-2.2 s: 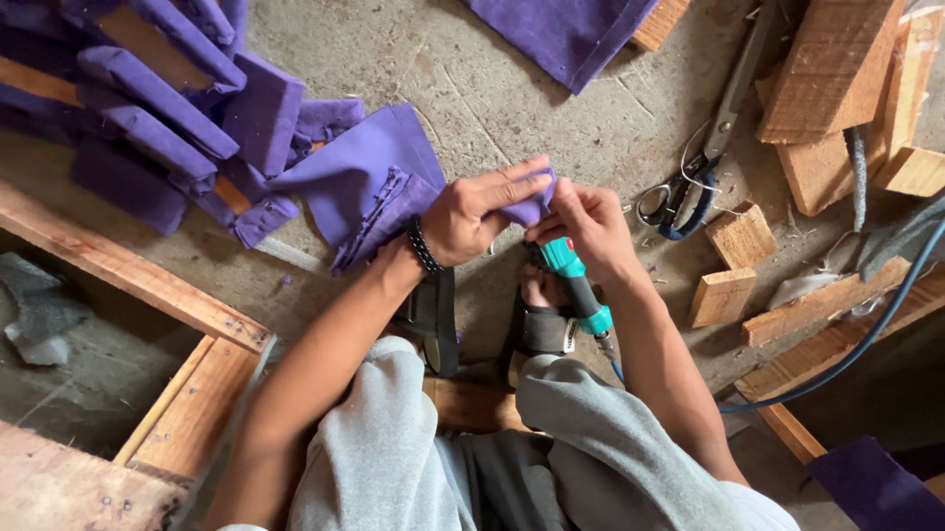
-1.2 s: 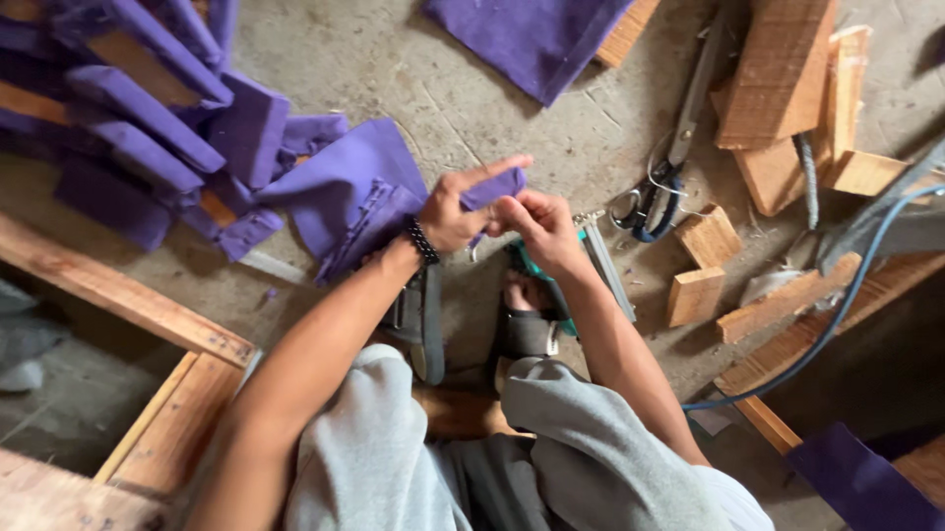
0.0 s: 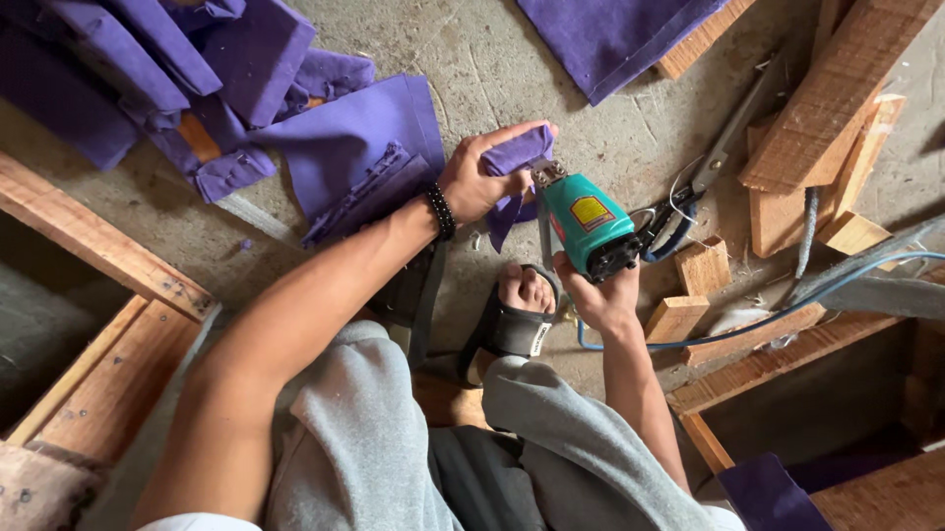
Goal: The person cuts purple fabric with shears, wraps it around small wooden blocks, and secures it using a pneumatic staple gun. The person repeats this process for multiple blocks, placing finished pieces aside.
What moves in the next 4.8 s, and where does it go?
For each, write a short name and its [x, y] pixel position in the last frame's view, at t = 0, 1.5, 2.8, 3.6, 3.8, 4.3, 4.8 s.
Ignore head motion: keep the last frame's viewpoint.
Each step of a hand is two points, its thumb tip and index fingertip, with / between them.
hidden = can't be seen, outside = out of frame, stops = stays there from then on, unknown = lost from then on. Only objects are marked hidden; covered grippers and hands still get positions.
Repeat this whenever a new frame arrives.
teal pneumatic staple gun: [588, 229] [561, 270] [563, 286] stops
block wrapped in purple fabric: [515, 165] [537, 158] [551, 203] [558, 185] [548, 190] [562, 182] [553, 197]
left hand: [534, 174]/[550, 122] [517, 206]/[526, 169] [538, 214]/[572, 196] [574, 204]/[603, 157] [571, 211]/[592, 156] [536, 208]/[581, 147] [527, 199]/[575, 155]
right hand: [563, 260]/[572, 241] [583, 237]/[570, 215] [602, 206]/[587, 203] [563, 200]/[545, 200] [553, 200]/[539, 201] [583, 191]/[552, 204] [586, 191]/[549, 221]

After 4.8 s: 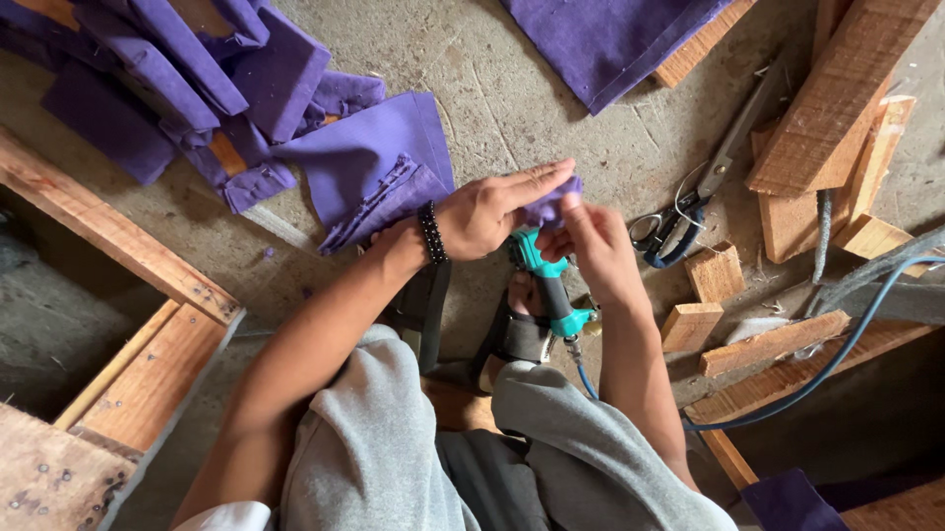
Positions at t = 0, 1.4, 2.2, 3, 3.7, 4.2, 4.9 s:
teal pneumatic staple gun: [549, 283] [549, 283] [549, 283] [549, 283] [549, 283] [575, 264] [594, 253]
block wrapped in purple fabric: [549, 202] [542, 223] [550, 223] [556, 224] [544, 206] [530, 182] [523, 188]
left hand: [524, 205]/[567, 160] [532, 220]/[555, 202] [540, 219]/[562, 203] [541, 224]/[574, 203] [569, 230]/[596, 185] [547, 186]/[560, 148] [540, 195]/[551, 154]
right hand: [580, 194]/[548, 226] [564, 225]/[557, 214] [572, 221]/[576, 203] [581, 213]/[561, 221] [551, 222]/[532, 230] [557, 286]/[593, 249] [566, 270]/[573, 267]

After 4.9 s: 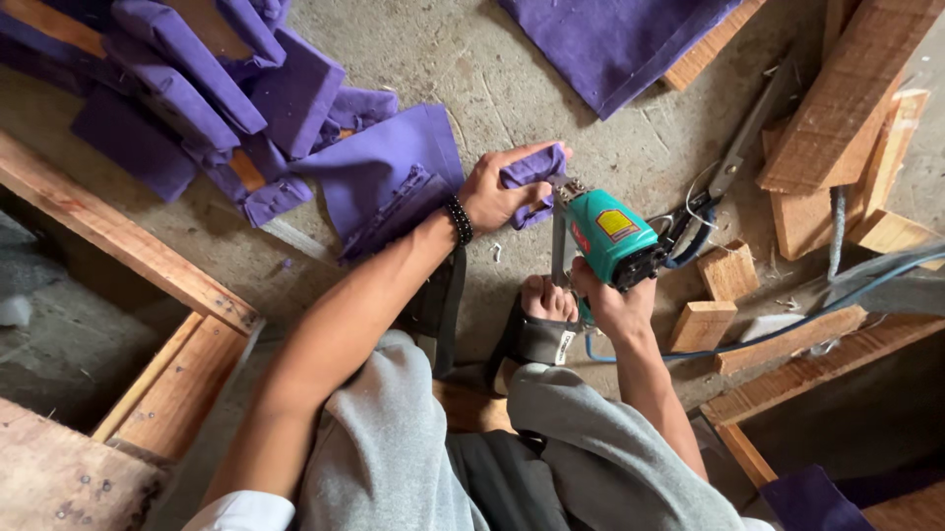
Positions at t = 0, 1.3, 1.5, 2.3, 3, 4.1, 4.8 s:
teal pneumatic staple gun: [608, 243] [621, 224] [611, 225] [546, 290] [567, 270] stops
block wrapped in purple fabric: [533, 180] [515, 175] [410, 129] [316, 144] [243, 155] stops
small wooden block: [701, 326] [701, 326] [701, 326] [701, 326] [701, 326] [687, 305] [657, 200]
small purple fabric piece: [396, 209] [396, 209] [396, 209] [396, 209] [396, 209] [653, 149] [568, 139]
left hand: [552, 186]/[562, 144] [510, 155]/[507, 127] [381, 115]/[377, 89] [187, 147]/[177, 151] [330, 225]/[331, 217] [601, 251]/[627, 245] [483, 161]/[496, 146]
right hand: [580, 262]/[587, 259] [596, 266]/[621, 231] [596, 279]/[637, 226] [545, 331]/[567, 283] [632, 347]/[632, 323] [647, 325]/[710, 304] [643, 246]/[688, 186]

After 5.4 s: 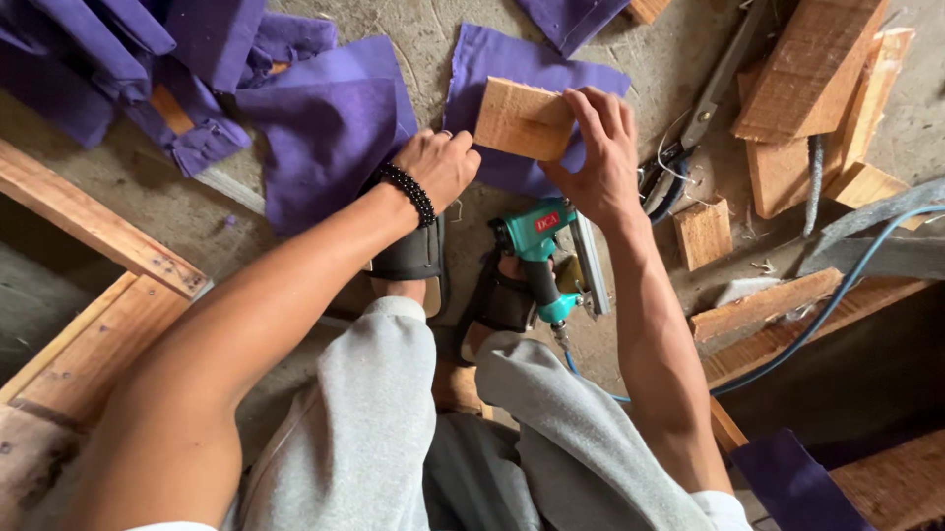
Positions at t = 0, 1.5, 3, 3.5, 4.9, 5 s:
teal pneumatic staple gun: [543, 254] [586, 201] [567, 207] [574, 175] [562, 197] [562, 197]
small wooden block: [524, 119] [512, 125] [490, 163] [485, 158] [493, 143] [501, 135]
small purple fabric piece: [529, 96] [532, 98] [506, 144] [499, 139] [523, 121] [535, 101]
left hand: [464, 159]/[459, 164] [484, 122]/[500, 70] [494, 156]/[486, 156] [484, 182]/[482, 165] [485, 144]/[479, 113] [505, 143]/[498, 72]
right hand: [546, 162]/[566, 86] [557, 223]/[563, 219] [533, 227]/[534, 225] [537, 204]/[540, 197] [532, 227]/[546, 236] [533, 226]/[545, 233]

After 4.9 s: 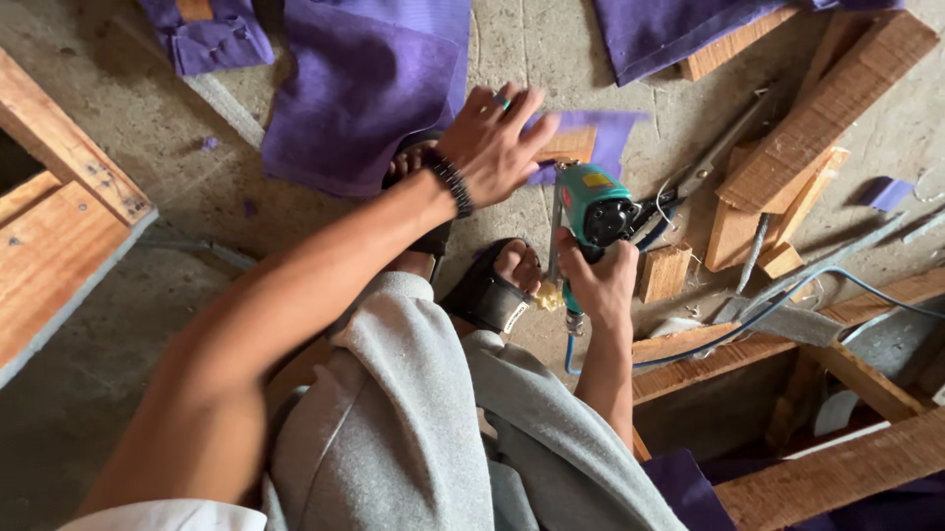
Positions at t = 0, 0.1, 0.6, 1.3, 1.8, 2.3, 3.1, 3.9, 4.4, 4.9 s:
teal pneumatic staple gun: [594, 214] [596, 213] [603, 210] [601, 209] [631, 180] [626, 179] [565, 254] [558, 280] stops
small wooden block: [558, 145] [560, 139] [565, 136] [556, 156] [561, 154] [558, 150] [558, 161] [572, 198] stops
small purple fabric piece: [576, 133] [586, 117] [592, 131] [560, 143] [564, 141] [564, 138] [568, 154] [578, 195] [578, 200] [573, 205]
left hand: [532, 145]/[537, 114] [547, 150]/[560, 80] [556, 108]/[563, 95] [542, 171]/[560, 127] [533, 172]/[567, 130] [519, 219]/[530, 144] [545, 174]/[576, 126] [573, 218]/[580, 138] [565, 188]/[580, 146] [566, 202]/[591, 184]
right hand: [563, 236]/[568, 247] [566, 235]/[570, 244] [569, 225]/[568, 238] [573, 229]/[570, 238] [599, 197]/[596, 190] [595, 200]/[591, 198] [537, 285]/[582, 248] [609, 208]/[584, 188] [599, 205]/[585, 187] [600, 205]/[590, 189]

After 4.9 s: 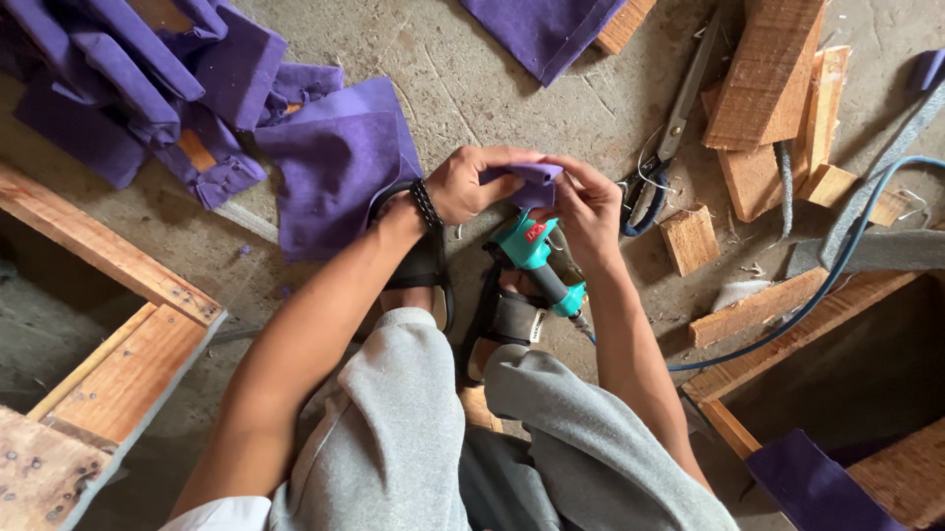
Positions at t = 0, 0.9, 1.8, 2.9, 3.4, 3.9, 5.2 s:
teal pneumatic staple gun: [537, 260] [537, 260] [544, 242] [560, 215] [576, 227] [525, 258] [525, 263]
small wooden block: [526, 183] [532, 181] [510, 158] [500, 149] [504, 163] [498, 184] [534, 176]
small purple fabric piece: [532, 183] [532, 180] [512, 155] [501, 145] [507, 155] [499, 176] [537, 174]
left hand: [521, 182]/[542, 158] [555, 203]/[562, 145] [522, 165]/[535, 121] [514, 172]/[517, 122] [493, 161]/[487, 148] [496, 213]/[508, 181] [521, 177]/[545, 159]
right hand: [559, 176]/[549, 162] [539, 195]/[527, 199] [535, 277]/[564, 226] [542, 247]/[547, 229] [556, 268]/[567, 237] [556, 234]/[550, 220] [561, 179]/[548, 162]

